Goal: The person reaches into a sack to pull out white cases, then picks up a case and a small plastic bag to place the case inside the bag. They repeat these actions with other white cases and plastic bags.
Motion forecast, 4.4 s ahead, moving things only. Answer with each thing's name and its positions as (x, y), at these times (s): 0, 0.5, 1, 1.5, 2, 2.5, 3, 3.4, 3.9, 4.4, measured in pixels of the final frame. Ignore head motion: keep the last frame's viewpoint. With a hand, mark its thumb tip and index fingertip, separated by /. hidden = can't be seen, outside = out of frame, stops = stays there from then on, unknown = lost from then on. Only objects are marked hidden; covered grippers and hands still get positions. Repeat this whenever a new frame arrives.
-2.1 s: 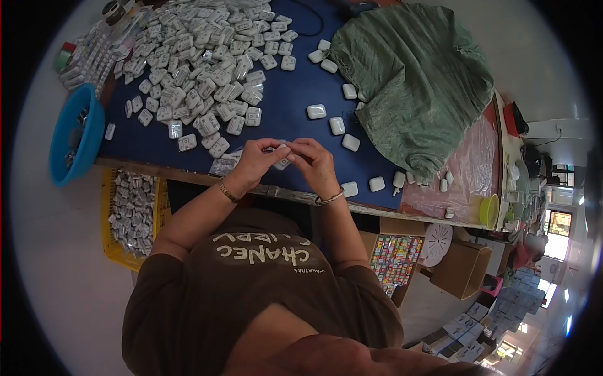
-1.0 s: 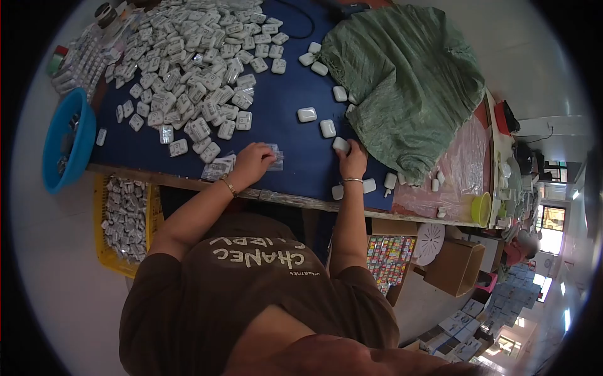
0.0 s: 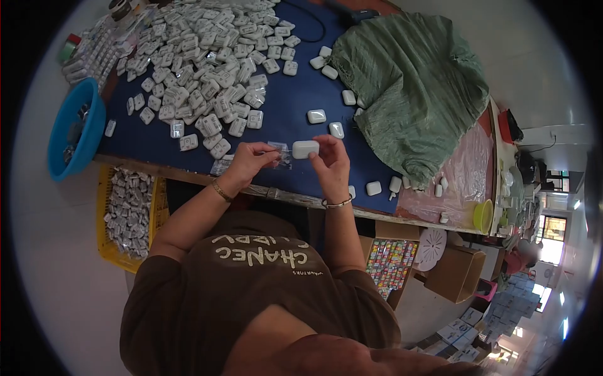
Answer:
white case: (305, 149) (295, 152) (292, 152) (288, 155) (281, 159) hidden hidden hidden hidden hidden
white case: (351, 192) (351, 192) (351, 192) (351, 192) (351, 192) (351, 192) (343, 194) (294, 163) (306, 146) (296, 153)
left hand: (276, 153)/(279, 153) (280, 155)/(282, 151) (285, 157)/(286, 149) (287, 155)/(288, 153) (283, 151)/(286, 151) (267, 130)/(266, 118) (283, 158)/(280, 157) (279, 151)/(284, 156) (278, 155)/(280, 153) (283, 159)/(284, 151)
right hand: (311, 153)/(314, 140) (301, 156)/(303, 141) (299, 154)/(302, 141) (296, 152)/(298, 143) (290, 157)/(289, 147) (308, 159)/(307, 152) (346, 196)/(354, 190) (294, 167)/(299, 157) (311, 150)/(316, 138) (301, 155)/(306, 147)

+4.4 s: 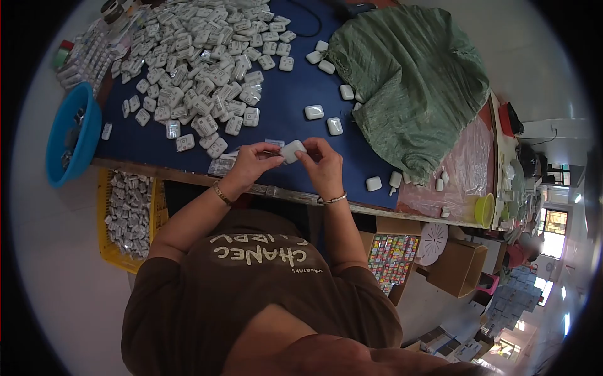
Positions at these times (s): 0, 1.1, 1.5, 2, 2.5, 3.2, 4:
white case: (292, 151) (277, 158) hidden hidden hidden hidden hidden
white case: (334, 126) (334, 126) (334, 126) (313, 138) (289, 147) (298, 148) (282, 152)
left hand: (280, 157)/(282, 149) (277, 149)/(278, 147) (274, 155)/(271, 149) (271, 149)/(270, 151) (267, 143)/(271, 143) (269, 152)/(272, 152) (277, 158)/(278, 150)
right hand: (298, 152)/(303, 144) (286, 159)/(288, 151) (304, 146)/(304, 140) (314, 141)/(319, 131) (292, 154)/(297, 142) (302, 151)/(307, 140) (289, 154)/(294, 146)

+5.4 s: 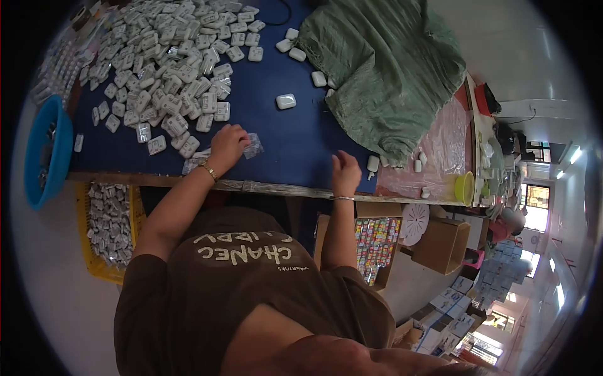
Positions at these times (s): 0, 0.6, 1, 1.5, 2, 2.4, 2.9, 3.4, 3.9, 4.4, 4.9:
white case: hidden (265, 155) (271, 142) (262, 145) (255, 147) (248, 154) hidden hidden hidden hidden hidden
white case: (285, 102) (285, 102) (285, 102) (285, 102) (285, 102) (285, 102) (285, 102) (273, 110) (253, 132) stops
small clear plastic bag: (250, 142) (251, 145) (253, 146) (253, 147) (253, 153) (250, 154) hidden hidden hidden hidden hidden
left hand: (248, 143)/(244, 140) (249, 139)/(257, 143) (247, 147)/(250, 146) (251, 151)/(253, 144) (254, 147)/(257, 148) (253, 147)/(255, 145) (247, 151)/(246, 144) (235, 132)/(239, 137) (235, 132)/(239, 133) (240, 139)/(240, 135) (244, 143)/(243, 133)
right hand: (334, 156)/(341, 151) (267, 155)/(271, 147) (279, 142)/(283, 131) (271, 144)/(274, 132) (267, 143)/(269, 137) (260, 149)/(260, 141) (273, 132)/(274, 126) (274, 113)/(283, 104) (263, 132)/(266, 121) (263, 132)/(264, 119) (262, 132)/(266, 124)

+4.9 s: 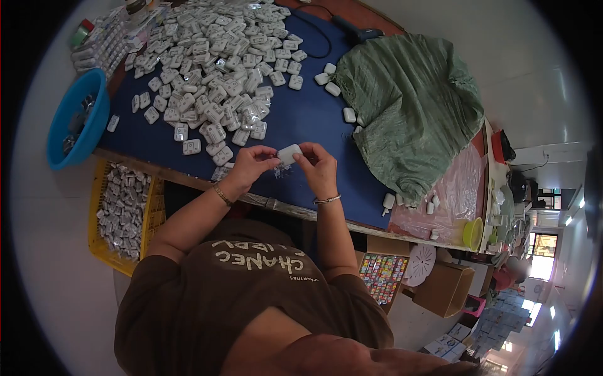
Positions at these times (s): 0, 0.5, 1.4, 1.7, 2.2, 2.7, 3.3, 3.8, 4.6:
white case: (289, 154) (285, 156) (269, 141) hidden hidden hidden hidden hidden hidden
white case: (388, 200) (388, 200) (388, 200) (388, 200) (386, 197) (367, 193) (300, 161) (284, 162) (243, 162)
small clear plastic bag: (279, 160) (282, 161) (267, 142) hidden hidden hidden hidden hidden hidden
small clear plastic bag: (282, 171) (282, 171) (282, 171) (287, 166) (285, 168) (286, 168) (278, 166) (277, 166) (255, 165)
left hand: (277, 162)/(277, 153) (281, 159)/(281, 156) (265, 145)/(264, 133) (285, 172)/(283, 164) (280, 166)/(276, 167) (278, 165)/(281, 164) (274, 163)/(276, 163) (274, 168)/(275, 163) (258, 159)/(264, 159)
right hand: (296, 155)/(301, 148) (294, 155)/(295, 149) (296, 160)/(296, 155) (317, 178)/(317, 174) (384, 200)/(392, 196) (373, 189)/(379, 184) (305, 163)/(308, 153) (293, 164)/(296, 154) (262, 162)/(264, 152)

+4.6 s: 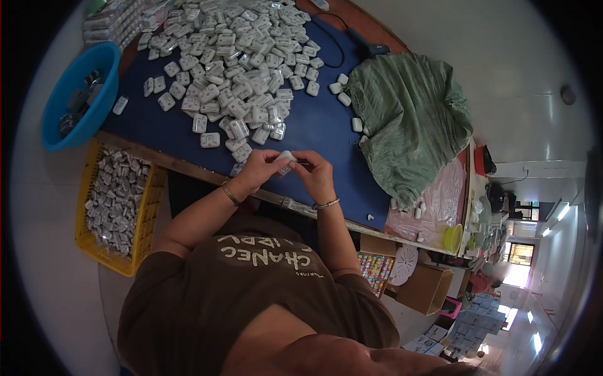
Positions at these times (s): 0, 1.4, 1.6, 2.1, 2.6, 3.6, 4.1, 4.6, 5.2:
stack of clear plastic bags: (237, 169) (254, 168) (254, 168) (245, 166) (247, 159) (286, 171) (289, 176) (292, 181) (285, 189)
green woven sack: (411, 120) (411, 120) (411, 120) (411, 120) (411, 120) (411, 120) (411, 120) (414, 116) (414, 105)
left hand: (288, 160)/(290, 160) (251, 178)/(252, 171) (251, 180)/(252, 172) (251, 177)/(252, 167) (254, 154)/(256, 155) (298, 178)/(306, 168) (296, 187)/(304, 179) (301, 188)/(307, 177) (296, 189)/(300, 179)
right hand: (291, 163)/(294, 154) (259, 176)/(266, 170) (257, 178)/(266, 171) (255, 175)/(258, 171) (270, 165)/(271, 155) (302, 177)/(302, 178) (305, 179)/(306, 181) (370, 127)/(382, 121) (447, 113)/(455, 115)

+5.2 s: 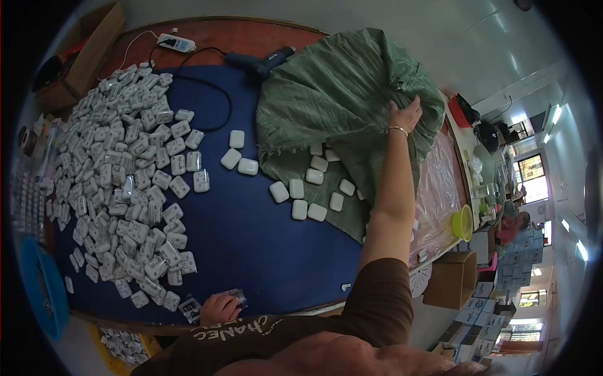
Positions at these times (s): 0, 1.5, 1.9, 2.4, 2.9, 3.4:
green woven sack: (349, 113) (354, 136) (342, 145) (343, 124) (347, 120) hidden
right hand: (399, 100)/(411, 98) (459, 152)/(452, 154) (296, 219)/(293, 210) (340, 126)/(343, 112) (363, 124)/(364, 112) unknown

